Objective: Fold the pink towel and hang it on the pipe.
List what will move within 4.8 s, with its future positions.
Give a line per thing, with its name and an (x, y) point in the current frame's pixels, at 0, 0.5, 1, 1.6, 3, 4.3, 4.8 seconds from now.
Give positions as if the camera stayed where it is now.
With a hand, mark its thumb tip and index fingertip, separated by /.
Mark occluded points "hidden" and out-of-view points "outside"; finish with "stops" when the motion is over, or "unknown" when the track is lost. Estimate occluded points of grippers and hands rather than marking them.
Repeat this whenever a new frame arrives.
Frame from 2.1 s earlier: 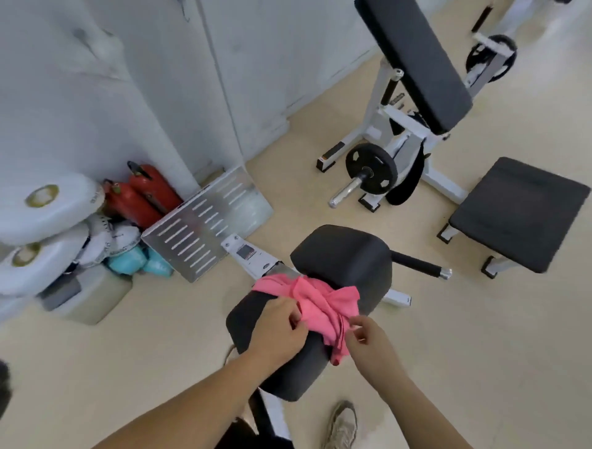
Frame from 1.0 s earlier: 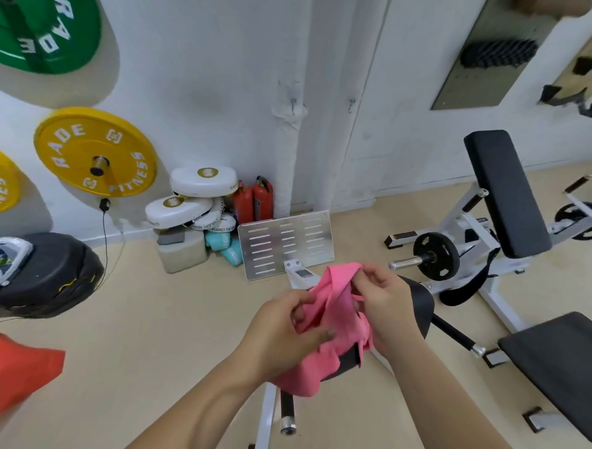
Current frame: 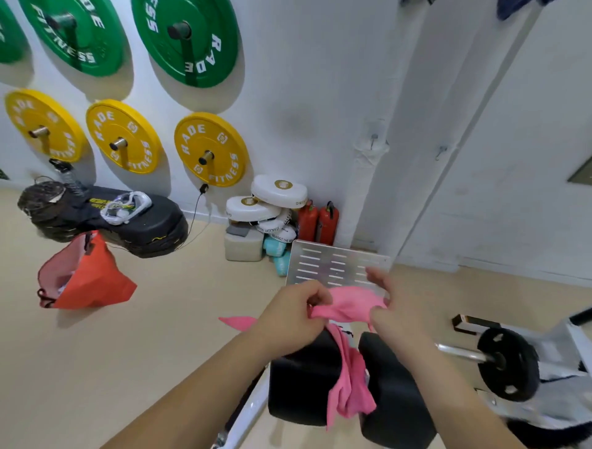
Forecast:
pink towel: (344, 304) (328, 395) (346, 390) (365, 283) (315, 402) (319, 357) (322, 330)
left hand: (324, 317)/(329, 307) (306, 396)/(304, 394) (341, 380)/(340, 363) (292, 244)/(311, 237) (254, 381)/(250, 400) (284, 319)/(283, 316) (303, 299)/(303, 286)
right hand: (367, 309)/(363, 269) (364, 378)/(355, 376) (363, 366)/(359, 371) (436, 244)/(433, 237) (387, 398)/(372, 408) (346, 326)/(344, 325) (310, 307)/(305, 295)

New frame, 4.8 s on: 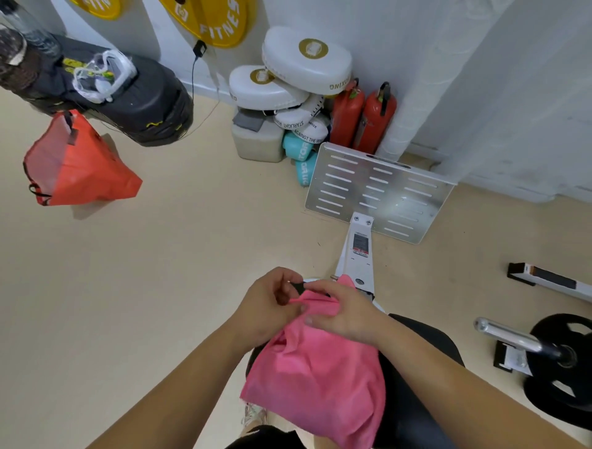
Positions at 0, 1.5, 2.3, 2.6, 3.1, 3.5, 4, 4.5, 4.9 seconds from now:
pink towel: (316, 370) outside (352, 351) (291, 408) (280, 444) (304, 391) (298, 374) (262, 370) (303, 384)
left hand: (296, 308)/(300, 286) (207, 410)/(193, 400) (237, 331)/(211, 336) (199, 403)/(199, 427) (184, 447)/outside (242, 336)/(251, 337) (258, 335)/(250, 350) (236, 340)/(223, 343) (287, 361)/(294, 334)
right hand: (306, 321)/(306, 289) (384, 434)/(365, 438) (494, 432)/(501, 431) outside outside (388, 387)/(383, 389) (345, 374)/(351, 345) (294, 399)/(299, 360) (331, 374)/(331, 348)

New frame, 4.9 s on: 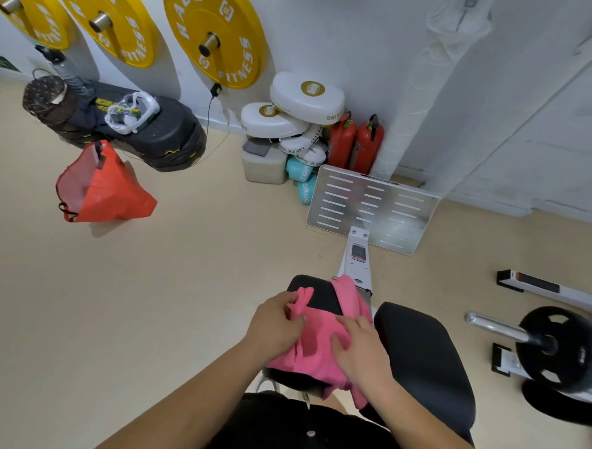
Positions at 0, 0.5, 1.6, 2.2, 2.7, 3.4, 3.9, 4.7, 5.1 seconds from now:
pink towel: (313, 341) (315, 324) (308, 316) (315, 324) (250, 350) (189, 272) (30, 178) outside outside
left hand: (300, 317)/(305, 297) (349, 346)/(353, 341) (310, 323)/(308, 305) (317, 328)/(305, 304) (230, 352)/(260, 315) (162, 284)/(181, 269) (8, 179)/(3, 147) outside outside
right hand: (335, 334)/(335, 316) (358, 348)/(347, 328) (315, 335)/(304, 320) (333, 333)/(329, 305) (241, 371)/(248, 330) (209, 262)/(218, 252) (79, 186)/(74, 166) (284, 7)/outside outside

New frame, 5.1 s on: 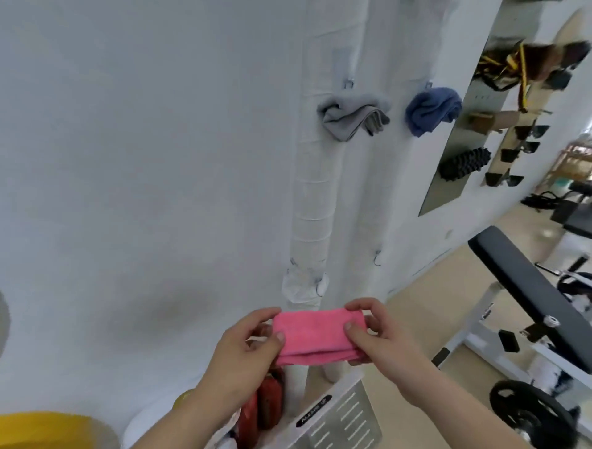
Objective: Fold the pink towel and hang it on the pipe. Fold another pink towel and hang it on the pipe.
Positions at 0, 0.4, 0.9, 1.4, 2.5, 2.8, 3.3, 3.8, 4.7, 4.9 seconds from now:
pink towel: (317, 336) (356, 249) (347, 261) (316, 299) (319, 306) (319, 305) (322, 299) (326, 302) stops
left hand: (281, 335)/(284, 310) (330, 243)/(336, 222) (331, 263)/(334, 248) (304, 300)/(306, 287) (325, 303)/(316, 286) (330, 309)/(320, 290) (316, 298)/(315, 285) (325, 367)/(330, 355) outside outside
right hand: (348, 325)/(346, 312) (383, 236)/(384, 229) (367, 249)/(366, 238) (335, 287)/(332, 278) (328, 290)/(325, 298) (328, 287)/(328, 300) (337, 278)/(331, 272) (361, 357)/(355, 356) outside unknown

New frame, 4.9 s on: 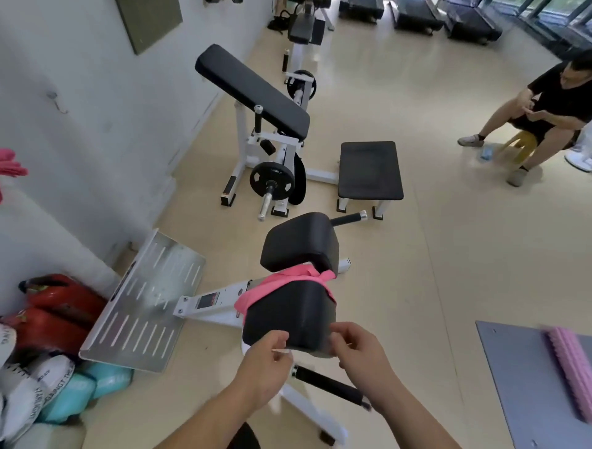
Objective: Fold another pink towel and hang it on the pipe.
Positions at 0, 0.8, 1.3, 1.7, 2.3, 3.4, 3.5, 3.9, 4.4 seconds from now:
pink towel: (285, 280) (300, 270) (316, 268) (353, 264) (392, 283) (316, 202) (313, 183) (331, 228) (377, 286)
left hand: (288, 355)/(290, 334) (308, 284)/(305, 275) (319, 276)/(321, 272) (346, 271)/(353, 269) (396, 296)/(396, 280) (295, 193)/(297, 197) (289, 185)/(291, 174) (348, 290)/(348, 265) (407, 351)/(404, 333)
right hand: (334, 338)/(327, 331) (352, 273)/(346, 273) (381, 271)/(376, 275) (369, 277)/(355, 267) (387, 285)/(389, 270) (321, 139)/(326, 143) (319, 89)/(325, 88) (351, 166)/(352, 170) (378, 234)/(386, 239)

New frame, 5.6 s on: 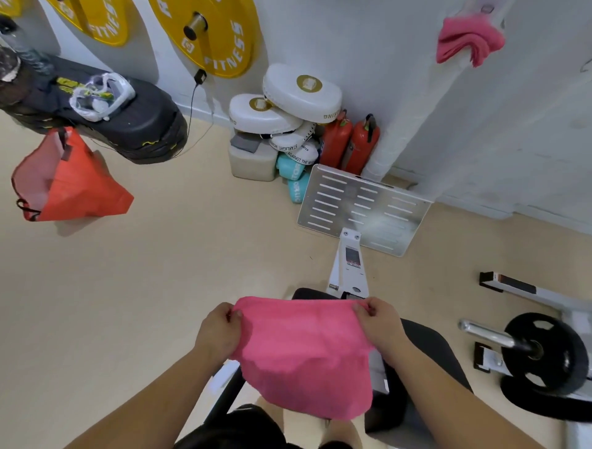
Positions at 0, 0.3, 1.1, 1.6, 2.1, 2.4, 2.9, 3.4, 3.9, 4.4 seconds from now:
pink towel: (305, 352) (307, 352) (316, 347) (437, 388) (563, 393) outside (524, 356) (502, 399) (480, 384) (489, 359)
left hand: (234, 311)/(238, 321) (241, 313)/(244, 320) (266, 306)/(263, 317) (378, 338)/(373, 336) (458, 354)/(453, 328) (529, 380)/(504, 362) (423, 307)/(410, 304) (393, 306)/(365, 311) (356, 280)/(352, 291) (367, 291)/(363, 255)
right hand: (357, 307)/(356, 318) (344, 309)/(345, 316) (356, 320)/(356, 305) (516, 370)/(539, 385) outside outside outside outside outside/(583, 412) outside

